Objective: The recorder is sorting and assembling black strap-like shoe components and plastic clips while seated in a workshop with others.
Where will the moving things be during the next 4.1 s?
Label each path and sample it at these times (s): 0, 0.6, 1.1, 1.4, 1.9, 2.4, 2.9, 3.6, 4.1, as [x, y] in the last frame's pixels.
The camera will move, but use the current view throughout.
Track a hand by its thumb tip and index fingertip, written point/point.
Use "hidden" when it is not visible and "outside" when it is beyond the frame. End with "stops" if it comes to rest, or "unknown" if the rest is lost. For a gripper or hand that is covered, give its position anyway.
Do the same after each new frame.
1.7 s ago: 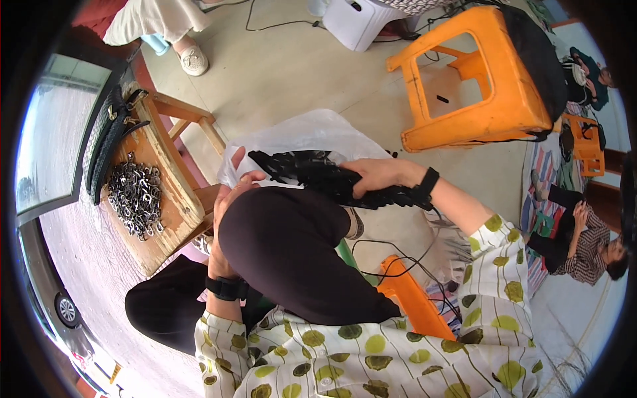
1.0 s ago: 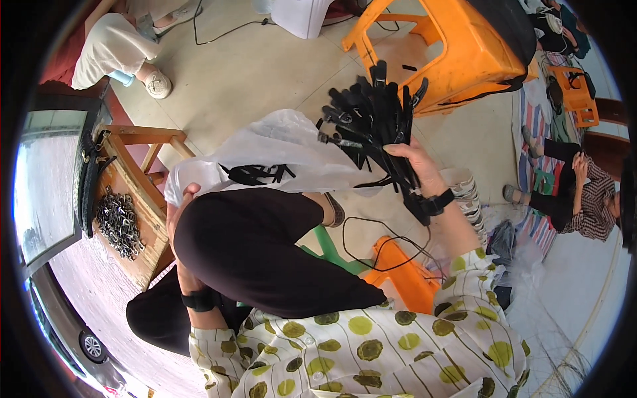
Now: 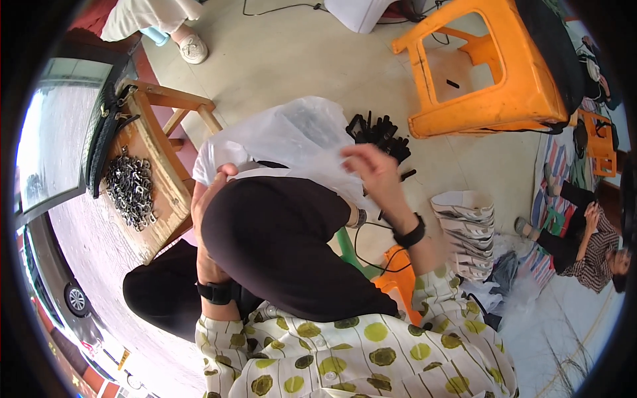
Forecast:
white plastic bag: [284, 144] [290, 126] [257, 132] [254, 134] [256, 129] [263, 114] [268, 126] [303, 140] [302, 145]
bunch of black straps: hidden [256, 133] [256, 133] [253, 121] [271, 137] [285, 125] [295, 125] [411, 178] [408, 165]
left hand: [214, 173]/[224, 167] [228, 172]/[233, 155] [222, 176]/[226, 154] [225, 179]/[225, 159] [218, 182]/[219, 163] [223, 178]/[223, 157] [226, 179]/[230, 163] [220, 177]/[221, 160] [204, 170]/[206, 157]
right hand: [350, 161]/[342, 155] [322, 121]/[325, 123] [301, 136]/[312, 132] [271, 159]/[276, 125] [293, 142]/[293, 126] [296, 111]/[298, 101] [287, 113]/[282, 113] [409, 191]/[394, 176] [404, 167]/[406, 158]

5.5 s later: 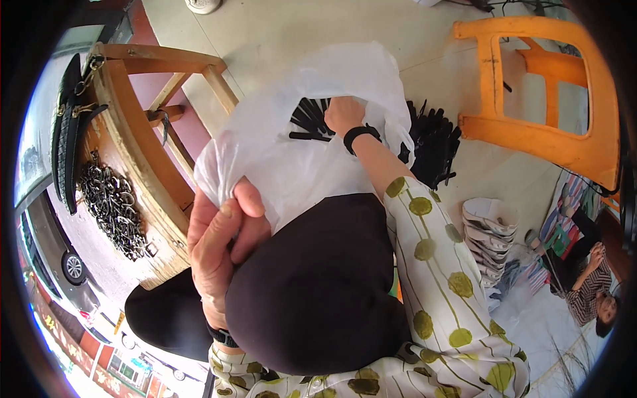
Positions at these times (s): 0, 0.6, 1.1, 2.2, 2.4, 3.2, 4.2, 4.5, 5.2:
white plastic bag: [304, 139] [315, 156] [298, 160] [309, 168] [294, 174] [290, 153] [312, 203] [339, 216] outside
small bunch of black buckled straps: [314, 117] [320, 135] [304, 116] [307, 122] [296, 115] hidden [370, 160] [409, 156] [415, 335]
left hand: [233, 200]/[231, 153] [238, 194]/[257, 193] [234, 189]/[255, 191] [245, 187]/[263, 184] [240, 183]/[262, 182] [242, 188]/[261, 181] [242, 207]/[239, 156] [211, 217]/[220, 154] [432, 370]/[419, 325]
right hand: [330, 107]/[338, 94] [337, 144]/[338, 142] [305, 124]/[319, 104] [320, 122]/[328, 116] [320, 120]/[322, 112] [320, 97]/[316, 88] [380, 182]/[394, 189] [418, 189]/[428, 196] [385, 367]/[394, 334]

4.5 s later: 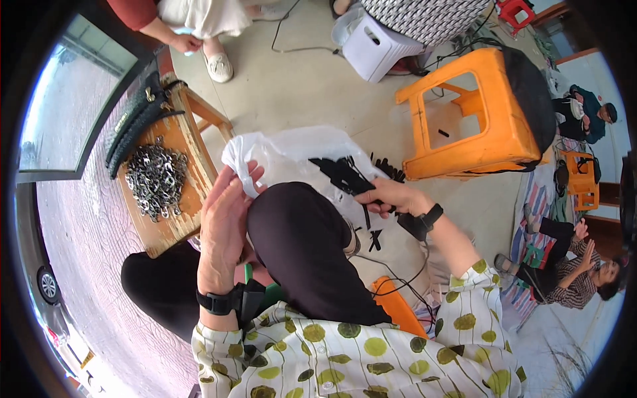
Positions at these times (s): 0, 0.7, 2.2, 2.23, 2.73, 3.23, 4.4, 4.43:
white plastic bag: [297, 159] [256, 223] stops
small bunch of black buckled straps: [350, 179] [337, 213] [352, 253] [352, 252] [333, 231] [326, 230] [336, 231] [336, 231]
left hand: [237, 177]/[242, 157] [370, 270]/[353, 243] [352, 276]/[361, 271] [352, 277]/[363, 271] [344, 265]/[352, 253] [331, 263]/[340, 251] [322, 260]/[328, 244] [321, 259]/[327, 243]
right hand: [360, 200]/[368, 205] [334, 269]/[333, 238] [346, 251]/[327, 258] [347, 249]/[328, 257] [353, 250]/[354, 251] [352, 251]/[357, 251] [352, 241]/[345, 248] [353, 241]/[344, 248]

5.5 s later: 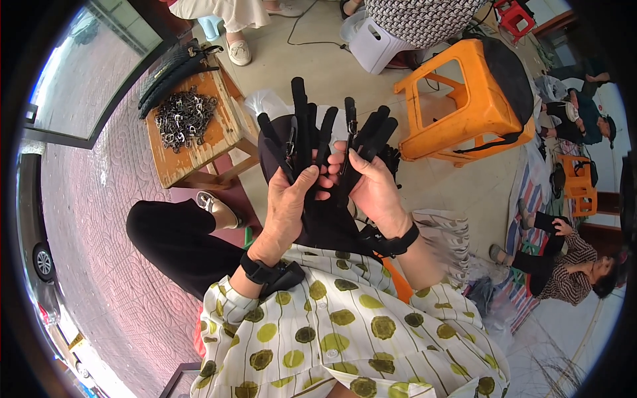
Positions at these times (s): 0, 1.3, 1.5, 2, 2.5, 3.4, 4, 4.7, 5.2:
small bunch of black buckled straps: [336, 147] [334, 146] [334, 147] [348, 142] [348, 148] [344, 150] [363, 148] [314, 143] [259, 154]
left hand: [315, 166]/[317, 155] [326, 172]/[334, 172] [319, 168]/[326, 167] [322, 171]/[331, 169] [329, 175]/[341, 181] [335, 189]/[341, 206] [318, 167]/[344, 176] [298, 161]/[308, 156] [283, 162]/[297, 154]
right hand: [357, 150]/[339, 146] [336, 156]/[338, 169] [340, 153]/[341, 164] [355, 145]/[346, 155] [342, 158]/[343, 166] [336, 165]/[340, 177] [355, 157]/[375, 172] [320, 165]/[319, 145] [289, 196]/[290, 153]

